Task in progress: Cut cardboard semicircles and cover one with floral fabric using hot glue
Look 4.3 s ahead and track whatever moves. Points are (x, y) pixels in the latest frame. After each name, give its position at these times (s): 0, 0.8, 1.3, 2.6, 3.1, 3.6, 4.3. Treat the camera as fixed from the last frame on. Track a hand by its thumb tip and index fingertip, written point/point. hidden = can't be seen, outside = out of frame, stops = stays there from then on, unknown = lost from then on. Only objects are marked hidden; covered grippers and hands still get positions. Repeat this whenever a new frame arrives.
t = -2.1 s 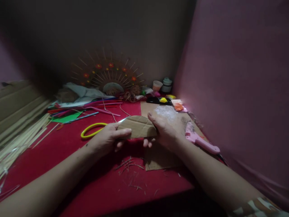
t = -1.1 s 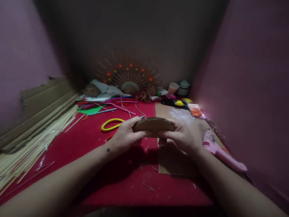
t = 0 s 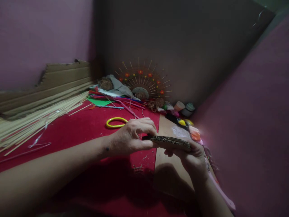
stacked cardboard semicircles: (168, 143) (164, 140) (169, 133) (184, 132) (192, 133) (193, 136) (189, 136)
scissors with yellow and red handles: (126, 125) (126, 125) (126, 125) (127, 120) (149, 144) (150, 146) (149, 147)
left hand: (160, 144)/(158, 146) (153, 143)/(152, 142) (158, 139)/(158, 138) (126, 128)/(128, 122) (142, 163)/(150, 135) (140, 158)/(149, 138) (138, 159)/(147, 144)
right hand: (171, 149)/(171, 146) (167, 148)/(165, 141) (160, 144)/(160, 134) (184, 135)/(185, 132) (187, 134)/(192, 132) (186, 137)/(191, 132) (182, 137)/(188, 131)

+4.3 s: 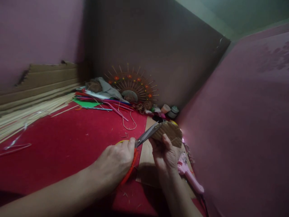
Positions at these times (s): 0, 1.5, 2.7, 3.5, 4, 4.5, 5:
stacked cardboard semicircles: (167, 133) (161, 133) (164, 134) (163, 135) (164, 138) (165, 139) (164, 136)
scissors with yellow and red handles: (135, 146) (132, 144) (133, 147) (131, 147) (126, 146) (128, 148) (131, 146)
left hand: (124, 157)/(133, 143) (121, 154)/(127, 151) (121, 152)/(131, 142) (119, 152)/(128, 143) (117, 154)/(128, 138) (118, 156)/(129, 138) (119, 153)/(134, 136)
right hand: (162, 134)/(167, 130) (157, 136)/(161, 130) (159, 138)/(163, 133) (157, 137)/(163, 132) (161, 139)/(163, 136) stops

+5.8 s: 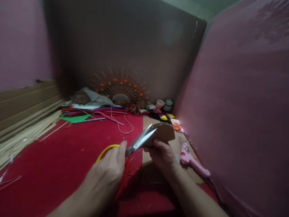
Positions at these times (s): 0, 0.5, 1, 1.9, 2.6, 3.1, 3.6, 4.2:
stacked cardboard semicircles: (161, 133) (158, 133) (156, 132) (156, 134) (155, 136) (155, 136) (155, 143) (142, 138)
scissors with yellow and red handles: (126, 155) (127, 153) (126, 149) (126, 152) (117, 138) (99, 133) stops
left hand: (114, 160)/(125, 144) (116, 158)/(123, 146) (115, 157)/(125, 141) (115, 160)/(119, 158) (112, 146)/(115, 136) (118, 131)/(119, 124) (151, 146)/(149, 136) (145, 144)/(142, 139)
right hand: (153, 141)/(154, 131) (152, 139)/(155, 129) (152, 139)/(156, 138) (151, 140)/(154, 139) (153, 144)/(151, 137) (145, 143)/(145, 136) (144, 144)/(141, 142) (137, 145)/(131, 150)

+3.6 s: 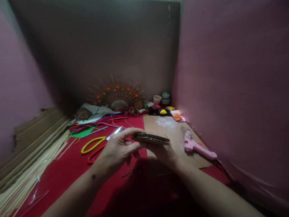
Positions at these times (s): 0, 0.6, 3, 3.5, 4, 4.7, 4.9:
stacked cardboard semicircles: (151, 139) (139, 137) (118, 129) (131, 132) (136, 138) (131, 171) (140, 181)
left hand: (146, 143)/(145, 134) (141, 142)/(140, 138) (115, 126)/(115, 130) (137, 138)/(135, 137) (139, 146)/(142, 139) (122, 164)/(129, 163) (128, 178)/(141, 181)
right hand: (141, 142)/(139, 141) (136, 145)/(132, 150) (137, 152)/(134, 140) (135, 139)/(132, 138) (136, 142)/(135, 147) (155, 137)/(146, 148) (147, 152)/(146, 164)

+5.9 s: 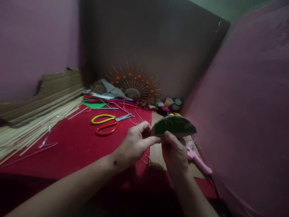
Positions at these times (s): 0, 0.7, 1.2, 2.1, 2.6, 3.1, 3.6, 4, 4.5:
stacked cardboard semicircles: (173, 127) (177, 126) (177, 127) (181, 125) (181, 127) (182, 127) (181, 127) (179, 127) (178, 127)
scissors with yellow and red handles: (115, 121) (115, 121) (114, 120) (149, 146) (151, 146) (152, 145) (151, 143) (150, 143) (149, 142)
left hand: (164, 138)/(152, 138) (145, 132)/(143, 126) (109, 122)/(112, 121) (145, 156)/(155, 134) (148, 150)/(153, 132) (144, 149)/(153, 135) (141, 147)/(150, 135) (139, 147)/(146, 137) (139, 145)/(145, 134)
right hand: (165, 132)/(171, 129) (174, 126)/(178, 122) (181, 124)/(178, 127) (184, 126)/(179, 123) (185, 129)/(179, 125) (183, 129)/(181, 125) (182, 128)/(181, 124) (177, 125)/(178, 125) (173, 124)/(177, 126)

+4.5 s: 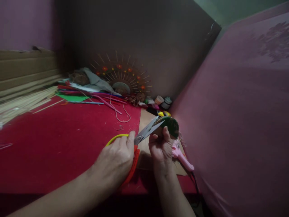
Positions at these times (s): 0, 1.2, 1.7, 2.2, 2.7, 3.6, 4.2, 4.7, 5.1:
stacked cardboard semicircles: (165, 127) (164, 128) (161, 128) (160, 129) (158, 129) (152, 130) (151, 130) (155, 132) (152, 136)
scissors with yellow and red handles: (135, 142) (132, 144) (128, 140) (133, 140) (130, 137) (124, 128) (125, 128) (125, 128) (123, 125)
left hand: (122, 146)/(131, 134) (118, 152)/(124, 150) (120, 146)/(126, 131) (119, 148)/(128, 138) unknown
right hand: (161, 124)/(165, 126) (160, 125)/(165, 127) (157, 127)/(163, 126) (155, 129)/(159, 129) (154, 128)/(159, 127) (149, 127)/(155, 128) (147, 129)/(152, 129) (149, 134)/(152, 130) (137, 142)/(139, 136)

